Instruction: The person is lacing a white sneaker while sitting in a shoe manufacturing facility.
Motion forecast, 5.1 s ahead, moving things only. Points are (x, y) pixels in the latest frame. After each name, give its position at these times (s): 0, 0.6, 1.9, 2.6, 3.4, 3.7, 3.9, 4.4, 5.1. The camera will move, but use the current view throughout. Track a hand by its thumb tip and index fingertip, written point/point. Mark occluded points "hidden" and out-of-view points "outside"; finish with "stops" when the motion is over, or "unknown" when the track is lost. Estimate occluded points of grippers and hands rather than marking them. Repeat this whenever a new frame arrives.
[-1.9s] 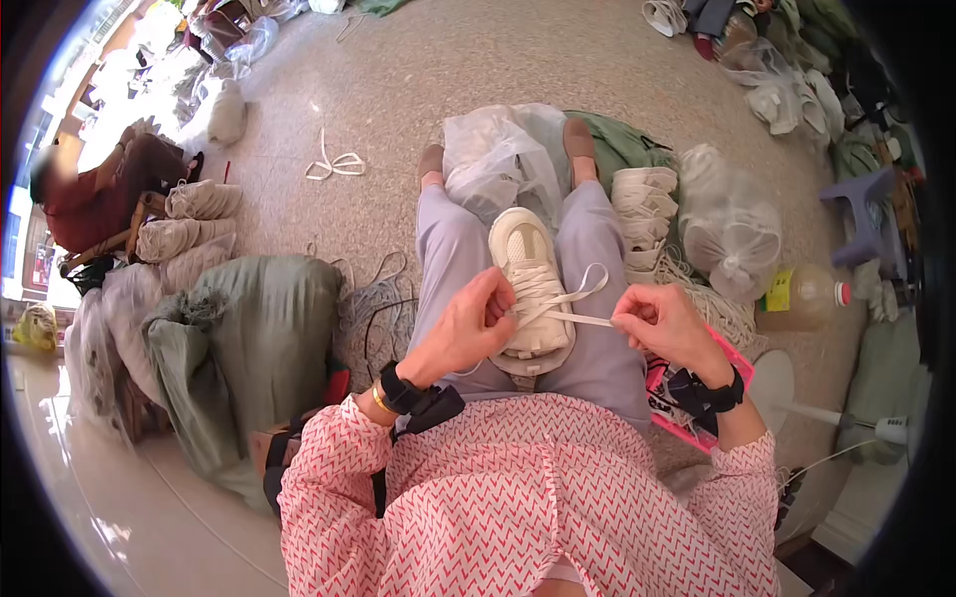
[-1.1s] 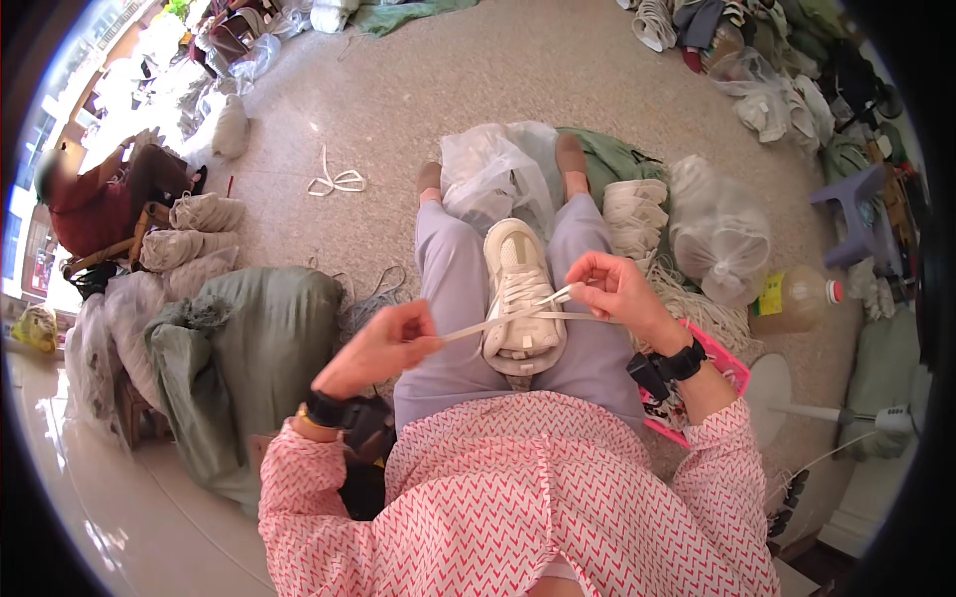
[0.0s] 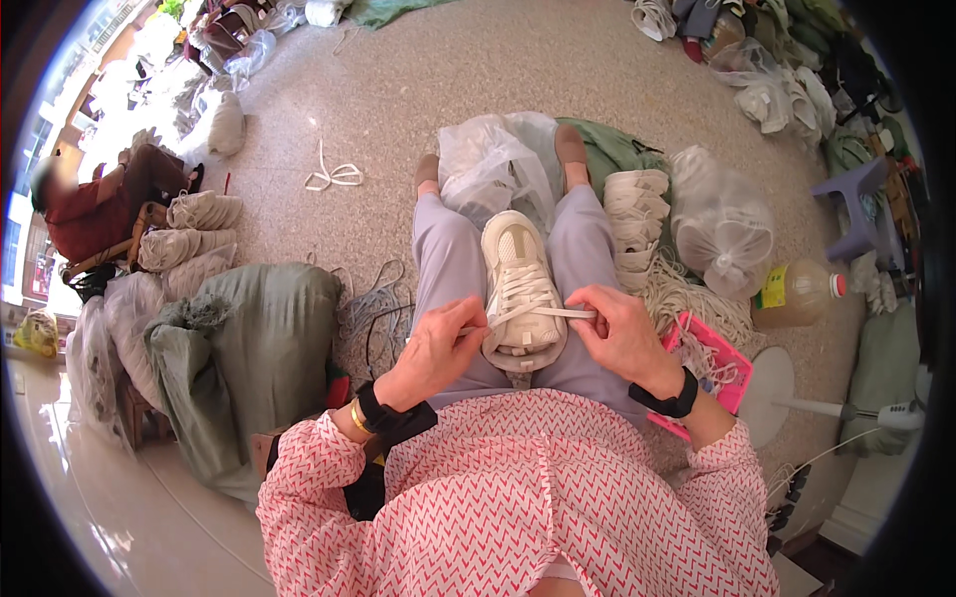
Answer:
left hand: (484, 332)/(477, 324) (435, 338)/(425, 329) (261, 320)/(253, 320) (380, 325)/(378, 321) (475, 312)/(470, 310) (480, 313)/(473, 312) (483, 307)/(478, 306) (496, 315)/(487, 311) (497, 310)/(487, 305)
right hand: (578, 319)/(576, 307) (640, 299)/(637, 290) (723, 292)/(719, 293) (653, 262)/(640, 266) (567, 300)/(561, 290) (562, 302)/(558, 292) (556, 299)/(556, 292) (562, 304)/(572, 291) (567, 325)/(559, 310)

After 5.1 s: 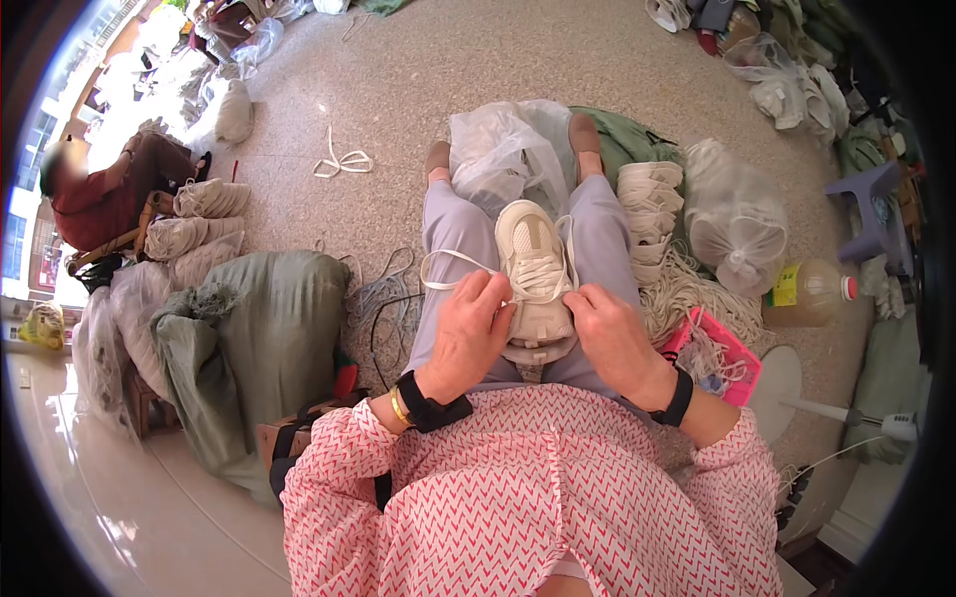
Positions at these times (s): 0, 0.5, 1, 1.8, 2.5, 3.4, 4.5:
white shoelace: (536, 278) (533, 277) (529, 276) (546, 288) (535, 301) stops
left hand: (509, 302)/(499, 297) (519, 321)/(503, 305) (505, 317)/(501, 306) (537, 306)/(542, 290) (464, 323)/(456, 336) (502, 290)/(489, 279) (502, 316)/(485, 318)
right hand: (580, 318)/(572, 304) (567, 314)/(567, 303) (521, 315)/(527, 310) (583, 311)/(590, 312) (666, 325)/(674, 335) (562, 309)/(559, 303) (571, 271)/(571, 277)

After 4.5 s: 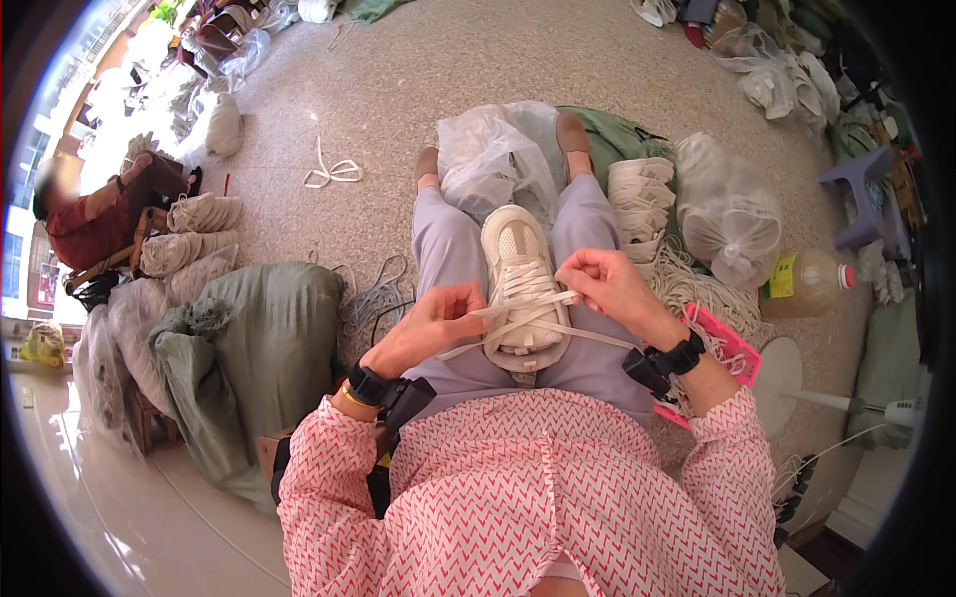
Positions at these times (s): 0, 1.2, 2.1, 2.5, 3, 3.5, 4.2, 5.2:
left hand: (492, 323)/(474, 325) (487, 303)/(477, 298) (482, 303)/(474, 297) (473, 300)/(465, 293) (490, 347)/(481, 337) (443, 340)/(438, 336) (387, 354)/(382, 351) (472, 315)/(464, 310)
right hand: (560, 274)/(561, 280) (609, 341)/(617, 348) (578, 297)/(582, 291) (589, 288)/(589, 277) (586, 342)/(592, 327) (629, 315)/(629, 305) (679, 316)/(680, 312) (602, 293)/(588, 289)

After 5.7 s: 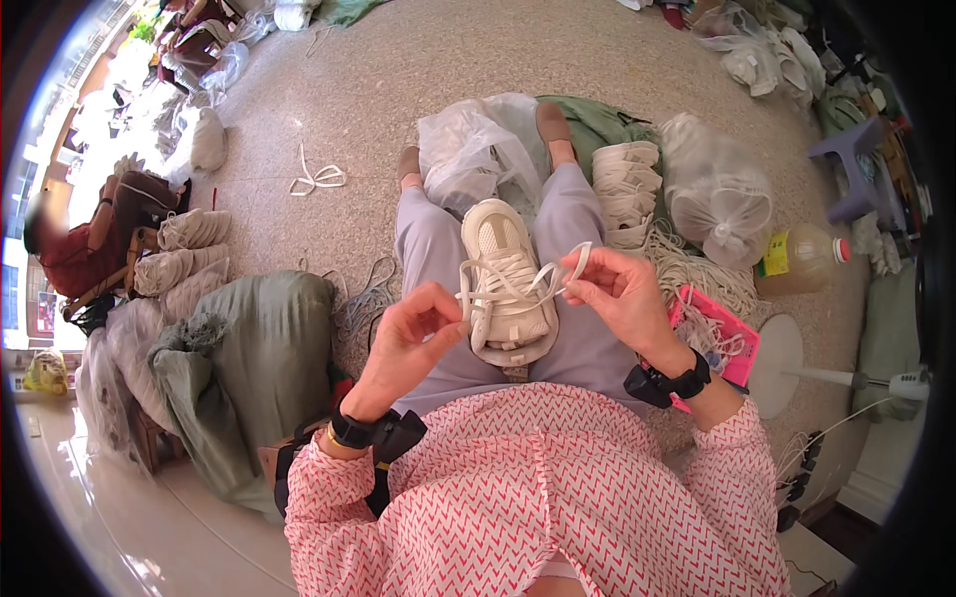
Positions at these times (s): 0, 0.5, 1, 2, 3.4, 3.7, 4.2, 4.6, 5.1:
left hand: (464, 325)/(457, 324) (475, 334)/(469, 332) (472, 324)/(465, 324) (477, 315)/(470, 316) (487, 327)/(472, 319) (482, 322)/(471, 316) (481, 320)/(472, 315) (483, 320)/(476, 312) (488, 307)/(476, 311)
right hand: (571, 283)/(561, 264) (565, 290)/(561, 284) (559, 295)/(557, 290) (559, 311)/(561, 293) (518, 360)/(521, 355) (501, 328)/(508, 318) (500, 335)/(505, 326) (553, 364)/(561, 363) (575, 280)/(577, 270)

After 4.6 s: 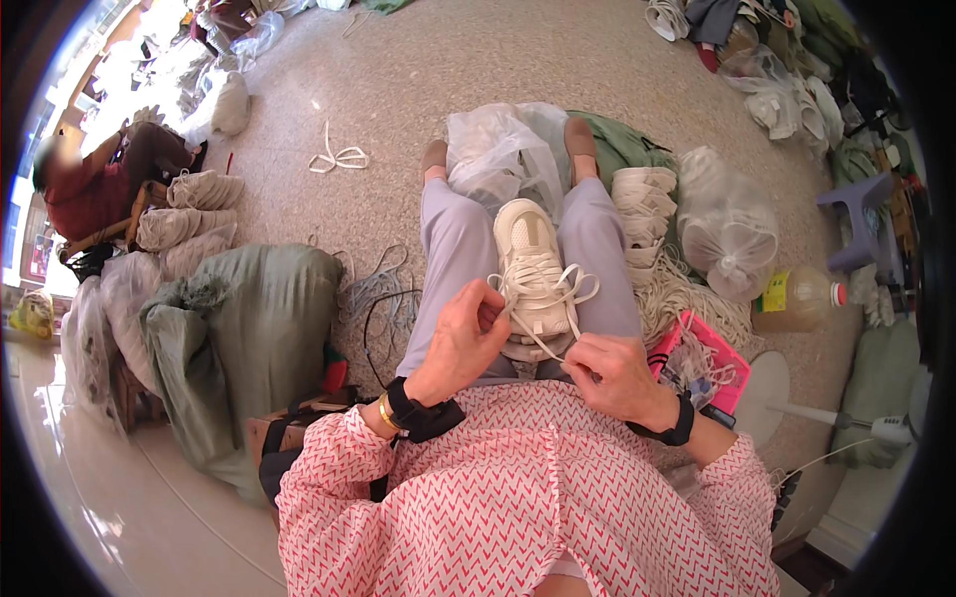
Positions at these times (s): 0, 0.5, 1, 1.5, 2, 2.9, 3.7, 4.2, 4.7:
white sneaker upper: (532, 279) (533, 279) (530, 279) (519, 272) (466, 278) (529, 268) (527, 266) (506, 256) (478, 209)
white shoelace: (535, 287) (537, 284) (533, 290) (511, 272) (445, 260) (517, 265) (517, 256) (474, 241) (426, 172)
white sneaker upper: hidden hidden hidden hidden (537, 269) (542, 333) (543, 319) (531, 305) (537, 210)
left hand: (503, 314)/(497, 305) (510, 302)/(496, 304) (487, 313)/(477, 308) (509, 360)/(509, 338) (451, 343)/(433, 322) (500, 343)/(500, 325) (510, 336)/(512, 313) (488, 307)/(473, 277) (455, 249)/(440, 215)
right hand: (567, 364)/(575, 364) (594, 286)/(598, 277) (568, 320)/(578, 298) (549, 288)/(557, 280) (560, 326)/(558, 307) (569, 326)/(569, 311) (555, 342)/(568, 312) (543, 354)/(557, 284) (539, 326)/(556, 251)

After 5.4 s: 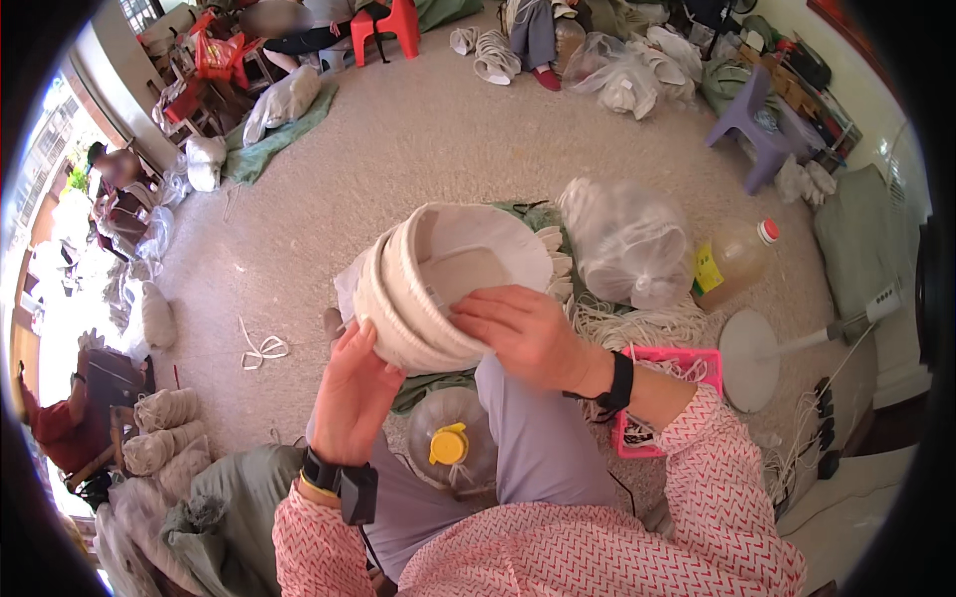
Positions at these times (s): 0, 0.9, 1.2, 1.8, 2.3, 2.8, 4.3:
white sneaker upper: (403, 301) (520, 242) (527, 253) (529, 261) (529, 263) (531, 268) (463, 307)
white sneaker upper: (460, 281) (527, 222) (534, 234) (540, 241) (543, 242) (548, 243) (495, 313)
stack of white sneaker uppers: (556, 264) (556, 264) (556, 264) (526, 272) (529, 273) (524, 277) (485, 272)
left hand: (363, 324)/(382, 298) (437, 356)/(432, 360) (448, 355)/(443, 359) (458, 366)/(451, 369) (444, 373)/(436, 378) (429, 337)/(420, 334) (415, 267)/(406, 268)
right hand: (482, 341)/(461, 316) (534, 233)/(529, 235) (540, 245)/(532, 244) (565, 280)/(544, 259) (560, 285)/(537, 263) (561, 268)/(551, 265) (486, 317)/(489, 309)

